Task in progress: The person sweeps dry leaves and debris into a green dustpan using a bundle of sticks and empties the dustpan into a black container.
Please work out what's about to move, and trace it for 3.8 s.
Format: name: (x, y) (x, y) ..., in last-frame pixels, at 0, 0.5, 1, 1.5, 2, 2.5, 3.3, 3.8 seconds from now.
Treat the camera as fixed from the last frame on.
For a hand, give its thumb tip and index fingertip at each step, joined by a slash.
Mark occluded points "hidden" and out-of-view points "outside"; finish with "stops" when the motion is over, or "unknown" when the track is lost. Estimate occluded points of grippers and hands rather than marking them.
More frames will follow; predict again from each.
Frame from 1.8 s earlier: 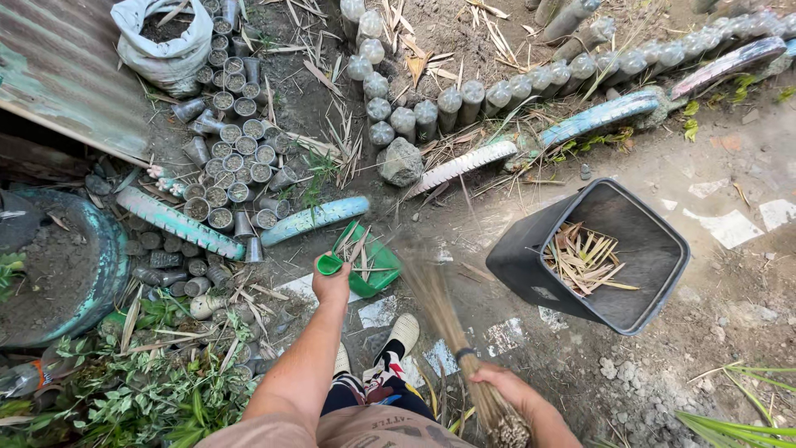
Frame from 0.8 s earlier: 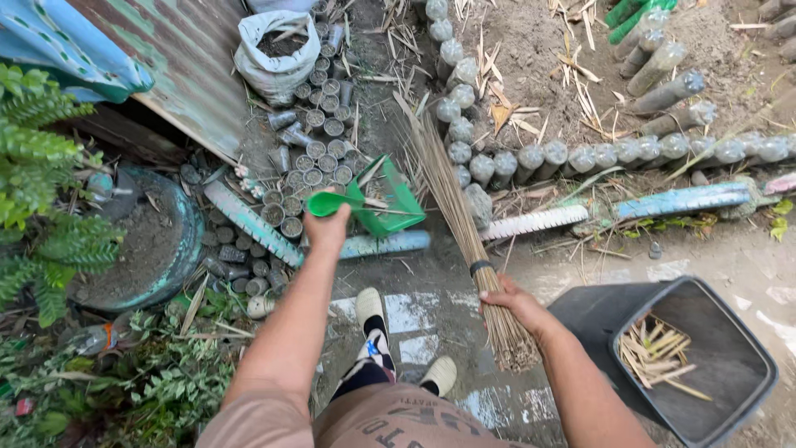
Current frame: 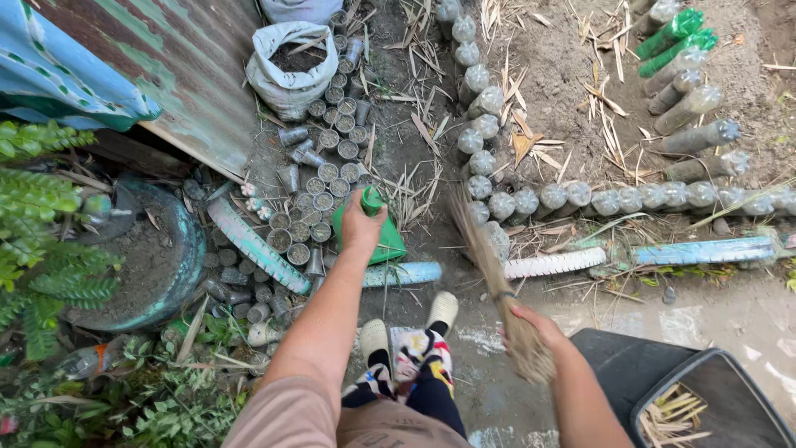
green long-handled dustpan: (376, 230) (394, 225) (411, 214) (398, 230) (344, 210) (324, 162) (332, 164) (323, 148)
stick bundle broom: (495, 280) (515, 264) (476, 167) (514, 201) (491, 155) (494, 156) (493, 111) (502, 120)
left hand: (384, 206)/(369, 191) (399, 225)/(375, 216) (398, 216)/(377, 217) (339, 253)/(325, 245) (289, 222)/(272, 214) (266, 182)/(244, 174) (270, 174)/(251, 166) (263, 157)/(241, 148)
right hand: (510, 310)/(501, 313) (549, 297)/(544, 273) (494, 187)/(500, 180) (547, 238)/(539, 203) (562, 173)/(526, 161) (545, 170)/(553, 161) (534, 129)/(527, 130) (532, 124)/(532, 116)

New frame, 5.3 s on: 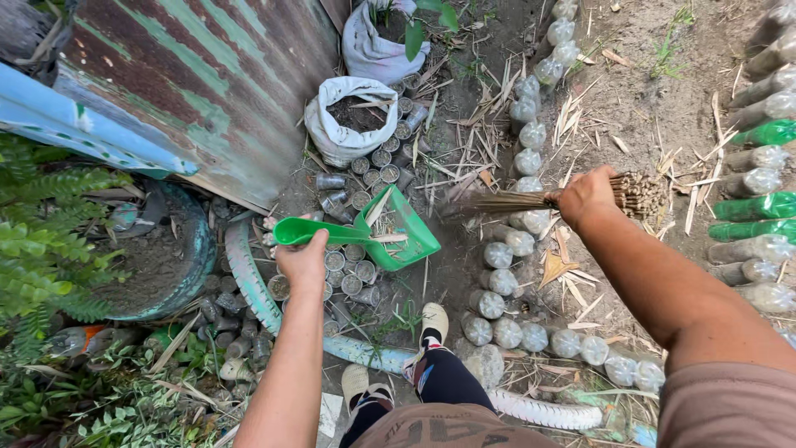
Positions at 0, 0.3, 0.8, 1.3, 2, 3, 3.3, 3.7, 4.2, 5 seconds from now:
green long-handled dustpan: (386, 230) (405, 215) (431, 207) (453, 184) (458, 100) outside outside outside outside outside
stick bundle broom: (541, 200) (550, 203) (538, 252) (544, 220) (534, 125) outside outside outside outside outside
left hand: (324, 230)/(308, 217) (356, 210)/(340, 197) (399, 203)/(382, 189) (437, 186)/(420, 176) (430, 89)/(419, 76) outside outside outside outside outside
right hand: (566, 202)/(552, 197) (583, 205)/(564, 195) (554, 270)/(536, 284) (566, 250)/(546, 263) (546, 164)/(553, 159) outside outside outside outside outside

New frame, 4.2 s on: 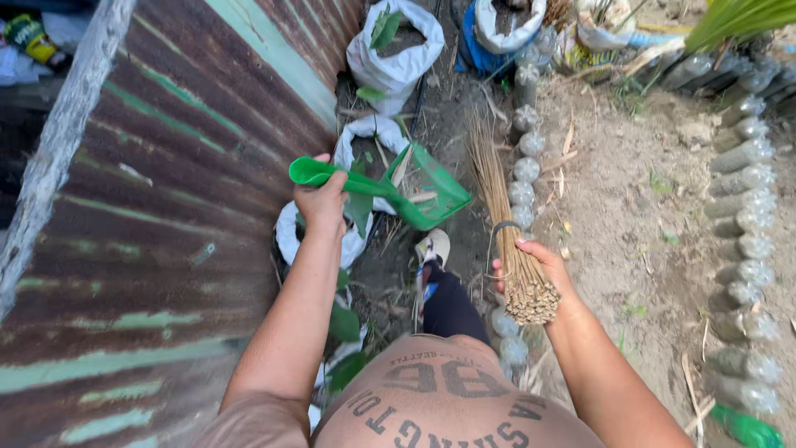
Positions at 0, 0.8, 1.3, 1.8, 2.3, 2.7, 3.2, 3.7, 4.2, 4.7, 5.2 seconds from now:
green long-handled dustpan: (410, 188) (440, 53) (453, 7) outside outside (663, 23) (648, 113) (628, 202) (610, 299) (576, 360) outside
stick bundle broom: (502, 218) (493, 80) (527, 65) (530, 54) (503, 91) (424, 113) (407, 173) (402, 265) (404, 272) (344, 261) (386, 276)
left hand: (343, 173)/(328, 158) (356, 35)/(342, 22) outside outside outside outside outside (708, 7)/(734, 8) (720, 103)/(751, 103) (729, 187)/(754, 197) (746, 384)/(777, 401)
right hand: (522, 242)/(504, 247) (504, 75)/(489, 81) (543, 56)/(521, 59) (543, 43)/(524, 46) (502, 111)/(490, 97) (404, 122)/(400, 114) (381, 174)/(391, 165) (376, 271)/(384, 255) (384, 278)/(395, 269) (309, 256)/(333, 251) (368, 263)/(386, 254)

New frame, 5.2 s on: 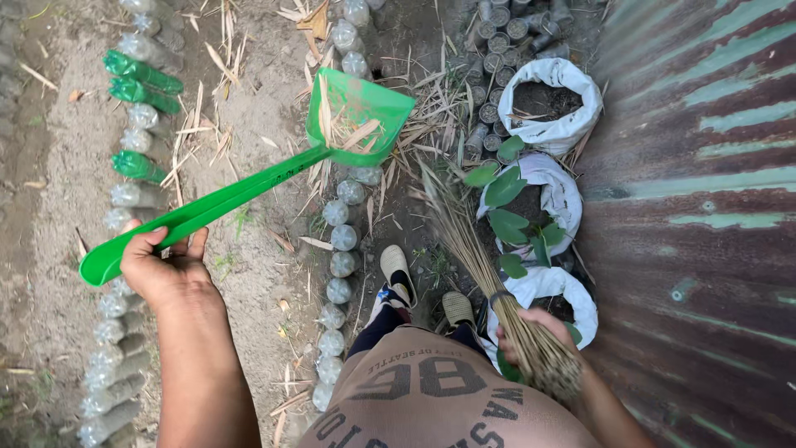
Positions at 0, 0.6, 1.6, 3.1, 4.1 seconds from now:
green long-handled dustpan: (346, 127) (337, 67) (321, 19) (334, 10) outside
stick bundle broom: (495, 289) (463, 263) (484, 148) (496, 96) (594, 64)
left hand: (159, 232)/(130, 215) (131, 135)/(111, 115) (145, 129)/(120, 122) (194, 113)/(160, 118) (268, 57)/(238, 56)
right hand: (518, 302)/(499, 313) (484, 291)/(468, 293) (504, 143)/(493, 164) (521, 99)/(509, 114) (638, 62)/(617, 65)

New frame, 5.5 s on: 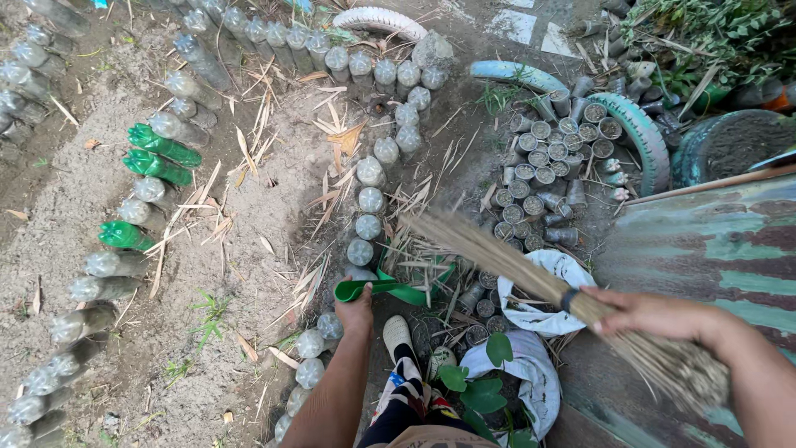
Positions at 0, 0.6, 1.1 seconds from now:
stick bundle broom: (560, 296) (493, 309) (487, 286)
right hand: (591, 328)/(581, 288) (528, 351)/(518, 306) (493, 321)/(499, 290)

